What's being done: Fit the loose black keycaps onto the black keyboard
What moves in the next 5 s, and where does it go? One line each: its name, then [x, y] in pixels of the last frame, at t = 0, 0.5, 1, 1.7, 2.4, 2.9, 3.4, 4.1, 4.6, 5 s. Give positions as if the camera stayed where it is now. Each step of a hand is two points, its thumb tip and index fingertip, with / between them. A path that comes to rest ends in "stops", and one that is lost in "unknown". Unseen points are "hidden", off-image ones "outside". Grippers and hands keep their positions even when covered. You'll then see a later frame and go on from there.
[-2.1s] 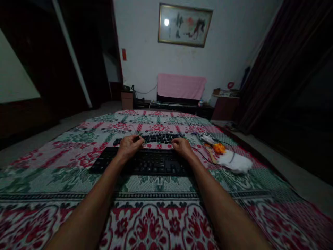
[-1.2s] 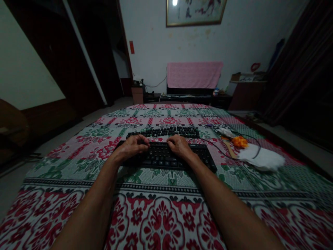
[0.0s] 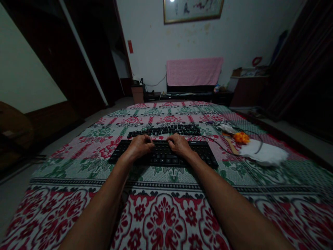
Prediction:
thin keycap puller tool: [147, 140] [146, 139] [145, 140] [148, 139] [144, 135] [145, 132] [143, 131] [140, 130] stops
black keycap: hidden hidden hidden hidden hidden [155, 143] [158, 140] [179, 137] [180, 137] [176, 133]
left hand: [154, 146]/[152, 143] [151, 144]/[151, 143] [150, 144]/[148, 141] [151, 143]/[152, 143] [149, 139]/[149, 137] [154, 137]/[152, 136] unknown
right hand: [169, 141]/[167, 141] [158, 151]/[157, 141] [153, 170]/[153, 144] [153, 169]/[152, 144] [154, 157]/[151, 141] [156, 147]/[156, 147] [159, 146]/[158, 144] [179, 139]/[179, 139] [181, 140]/[179, 138] [178, 137]/[176, 136]

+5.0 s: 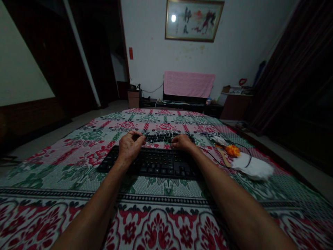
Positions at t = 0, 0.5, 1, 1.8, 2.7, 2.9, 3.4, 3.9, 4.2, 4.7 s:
thin keycap puller tool: [135, 137] [135, 137] [136, 137] [136, 142] [139, 146] [139, 146] [144, 148] [134, 147] [135, 142] [139, 141]
black keycap: hidden hidden hidden hidden hidden hidden hidden hidden [145, 153] [151, 149]
left hand: [144, 136]/[141, 135] [144, 136]/[142, 136] [144, 136]/[142, 136] [143, 147]/[142, 146] [143, 153]/[143, 152] [142, 153]/[142, 151] [142, 152]/[145, 151] [139, 149]/[137, 144] [144, 148]/[142, 144] [150, 142]/[145, 140]
right hand: [173, 146]/[171, 144] [169, 144]/[167, 142] [169, 144]/[168, 143] [164, 146]/[162, 145] [161, 150]/[158, 150] [161, 150]/[158, 150] [147, 179]/[148, 151] [147, 179]/[148, 151] [146, 159]/[145, 154] [151, 153]/[149, 151]

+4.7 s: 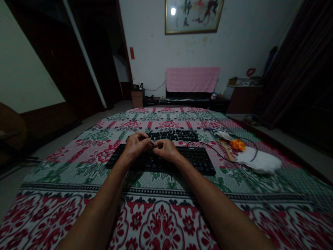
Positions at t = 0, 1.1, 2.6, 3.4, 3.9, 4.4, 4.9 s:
thin keycap puller tool: [142, 138] [132, 135] [132, 134] [132, 134] [132, 135] [129, 137] [135, 142]
black keycap: [153, 146] [172, 142] [167, 138] [166, 139] [167, 139] hidden hidden
left hand: [152, 139]/[148, 138] [144, 134]/[139, 133] [143, 134]/[139, 133] [143, 134]/[138, 133] [143, 134]/[139, 133] [138, 138]/[135, 137] [140, 148]/[141, 145]
right hand: [155, 150]/[152, 148] [172, 143]/[173, 142] [169, 141]/[167, 137] [168, 141]/[166, 140] [168, 141]/[167, 139] [165, 142]/[163, 139] [158, 150]/[156, 148]

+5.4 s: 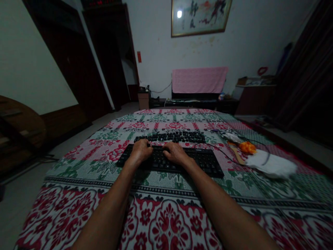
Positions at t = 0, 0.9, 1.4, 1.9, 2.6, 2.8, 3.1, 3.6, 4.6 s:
thin keycap puller tool: [148, 144] [143, 143] [146, 143] [154, 146] [151, 144] [153, 145] [147, 144] [147, 141] [145, 137]
left hand: [150, 149]/[150, 148] [147, 150]/[148, 145] [149, 149]/[150, 146] [152, 149]/[153, 147] [150, 148]/[151, 146] [150, 148]/[152, 146] [149, 150]/[149, 146] [153, 145]/[153, 142] [153, 138]/[151, 137]
right hand: [165, 152]/[163, 149] [165, 152]/[163, 149] [166, 152]/[164, 148] [166, 152]/[164, 148] [166, 152]/[164, 148] [166, 152]/[164, 148] [166, 152]/[164, 148] [163, 153]/[160, 147] [177, 143]/[176, 142]

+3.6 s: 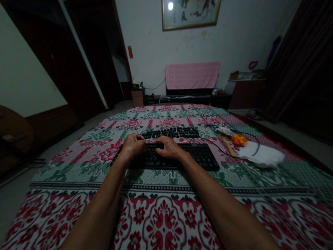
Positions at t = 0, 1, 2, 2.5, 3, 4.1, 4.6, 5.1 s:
black keyboard: [164, 156] [163, 156] [163, 156] [163, 156] [163, 156] [163, 156] [164, 156] [173, 154]
thin keycap puller tool: [139, 138] [138, 134] [133, 133] [131, 133] [130, 133] [118, 142] [122, 139] [126, 137]
black keycap: hidden [171, 138] [172, 139] [165, 136] [164, 136] hidden hidden hidden
left hand: [146, 143]/[146, 140] [146, 135]/[144, 134] [141, 133]/[139, 132] [139, 133]/[137, 132] [138, 132]/[136, 131] [124, 140]/[123, 141] unknown
right hand: [157, 150]/[154, 144] [171, 139]/[170, 138] [173, 141]/[174, 142] [167, 136]/[167, 137] [168, 138]/[167, 139] [167, 144]/[164, 144] [169, 143]/[166, 144] [169, 139]/[165, 139]

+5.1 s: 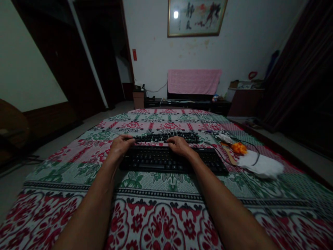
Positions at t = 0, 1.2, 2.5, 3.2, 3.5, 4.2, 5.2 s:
thin keycap puller tool: [126, 139] [147, 145] hidden [144, 136] [133, 138] [128, 137] [132, 139]
left hand: [136, 141]/[132, 139] [150, 150]/[150, 148] unknown
right hand: [169, 144]/[166, 143] [161, 151]/[158, 148] [155, 161]/[154, 146] [168, 146]/[166, 143] [173, 140]/[172, 139] [162, 142]/[161, 141] [163, 140]/[163, 141]

